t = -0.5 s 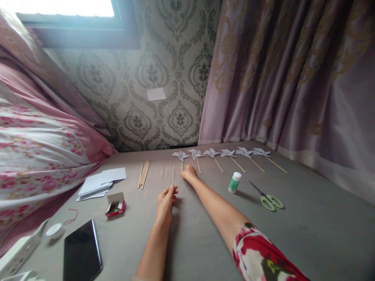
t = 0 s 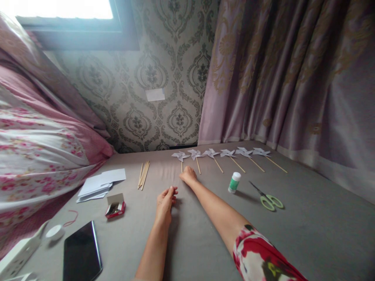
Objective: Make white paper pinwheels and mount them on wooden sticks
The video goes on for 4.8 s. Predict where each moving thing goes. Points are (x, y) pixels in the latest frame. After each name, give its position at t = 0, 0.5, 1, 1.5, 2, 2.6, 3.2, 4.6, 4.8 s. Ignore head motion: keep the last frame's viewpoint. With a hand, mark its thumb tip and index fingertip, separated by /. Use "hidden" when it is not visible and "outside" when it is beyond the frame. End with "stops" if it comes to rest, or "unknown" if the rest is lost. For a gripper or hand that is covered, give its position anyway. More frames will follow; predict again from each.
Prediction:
left hand: (176, 185)/(177, 189) (177, 184)/(177, 188) (179, 183)/(175, 179) (207, 197)/(208, 197) (196, 189)/(195, 198) (191, 189)/(186, 198) (179, 192)/(180, 202) (120, 181)/(121, 173) (120, 184)/(122, 176)
right hand: (182, 175)/(183, 173) (182, 175)/(183, 173) (177, 195)/(175, 202) (195, 199)/(189, 211) (199, 213)/(195, 214) (197, 214)/(194, 214) (199, 217)/(195, 219) stops

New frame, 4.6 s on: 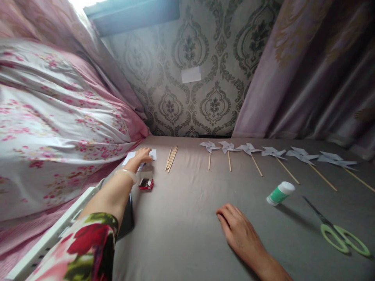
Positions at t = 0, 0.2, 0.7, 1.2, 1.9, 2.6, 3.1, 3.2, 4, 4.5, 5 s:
square sheet of white paper: (152, 155) (150, 154) (150, 148) (182, 165) (237, 205) (242, 207) (224, 199) (223, 199) (222, 195) (214, 194) (208, 192)
scissors with light green handles: (331, 228) (331, 228) (331, 228) (331, 228) (331, 228) (331, 228) (331, 228) (331, 226) (352, 240) outside (250, 217)
left hand: (151, 159)/(152, 152) (151, 162)/(153, 155) (148, 150)/(150, 150) (173, 161)/(171, 157) (216, 185)/(217, 186) (237, 208)/(233, 203) (226, 198)/(217, 196) (225, 197)/(217, 195) (223, 193)/(217, 200) (221, 194)/(215, 201) (217, 192)/(213, 197)
right hand: (220, 216)/(216, 218) (220, 214)/(215, 218) (220, 212)/(216, 215) (220, 212)/(216, 211) (245, 202)/(243, 208) (254, 207)/(250, 213) (330, 221)/(330, 222) (340, 230)/(340, 231) (347, 245)/outside outside (250, 222)/(249, 232)

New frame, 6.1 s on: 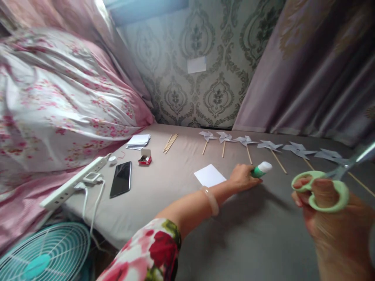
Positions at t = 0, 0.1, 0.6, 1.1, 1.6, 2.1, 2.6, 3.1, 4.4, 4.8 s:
square sheet of white paper: (210, 176) (210, 176) (210, 176) (210, 176) (210, 176) (212, 178) (221, 167) (224, 166) (220, 150) (221, 145)
scissors with light green handles: (334, 178) (326, 178) (282, 175) (266, 176) (250, 179) (244, 179) (250, 176) (252, 178) (242, 181) (235, 186)
green and white glue stick: (260, 170) (238, 157) (154, 151) (156, 154) stops
left hand: (261, 179)/(255, 175) (240, 166)/(236, 165) (160, 157)/(157, 157) (164, 160)/(159, 160) (198, 174)/(195, 172) (207, 179)/(203, 174) (217, 170)/(216, 168) (225, 178)/(223, 175) (226, 161)/(219, 163) (228, 158)/(222, 162)
right hand: (306, 176)/(305, 189) (301, 177)/(303, 190) (266, 179)/(268, 187) (254, 180)/(257, 187) (239, 182)/(244, 186) (232, 183)/(237, 185) (235, 180)/(242, 184) (235, 178)/(242, 182) (233, 187)/(232, 188) (226, 190)/(229, 203)

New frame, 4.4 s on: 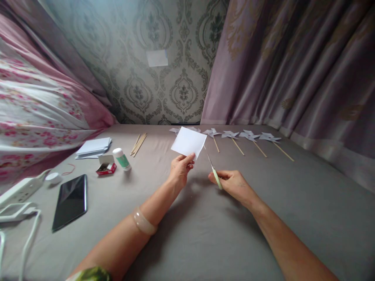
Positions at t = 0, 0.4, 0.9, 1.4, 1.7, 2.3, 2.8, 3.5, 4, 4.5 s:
square sheet of white paper: (189, 143) (190, 138) (196, 140) stops
scissors with light green handles: (213, 170) (209, 177) stops
left hand: (198, 154)/(192, 158) (199, 151)/(194, 156) (203, 154)/(200, 157) stops
right hand: (207, 177)/(206, 179) (201, 182)/(205, 194) (202, 182)/(207, 194) (203, 182)/(208, 194) (203, 181)/(208, 194) (203, 182)/(207, 193) (203, 183)/(208, 193) (203, 182)/(208, 192) (203, 182)/(209, 192) (202, 182)/(211, 193)

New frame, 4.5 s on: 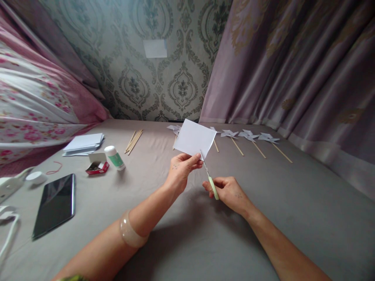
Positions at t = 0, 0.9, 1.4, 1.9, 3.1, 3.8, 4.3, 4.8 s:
left hand: (205, 155)/(199, 159) (208, 157)/(203, 161) (207, 157)/(203, 159) (206, 157)/(203, 158) (197, 151)/(192, 157) (201, 153)/(196, 159) (204, 156)/(200, 160) (204, 156)/(200, 160)
right hand: (201, 184)/(210, 196) (202, 182)/(210, 194) (202, 182)/(210, 194) (202, 182)/(210, 194) (210, 177)/(209, 188) (208, 183)/(211, 198) (206, 180)/(209, 194) (205, 182)/(209, 193)

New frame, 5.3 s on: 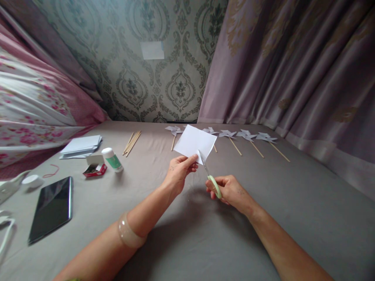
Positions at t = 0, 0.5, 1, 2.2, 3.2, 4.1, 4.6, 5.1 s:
square sheet of white paper: (196, 144) (194, 147) (211, 165) (194, 146) (196, 143) stops
scissors with light green handles: (209, 177) (237, 159) (237, 162) (219, 171) (209, 180) stops
left hand: (202, 157)/(198, 161) (194, 158)/(193, 158) (203, 174)/(205, 172) (199, 156)/(194, 158) (201, 157)/(198, 157) stops
right hand: (203, 182)/(208, 194) (223, 164)/(224, 171) (225, 168)/(226, 170) (214, 171)/(210, 184) (201, 186)/(206, 196) (200, 185)/(209, 196) (201, 184)/(211, 197) (201, 184)/(212, 197)

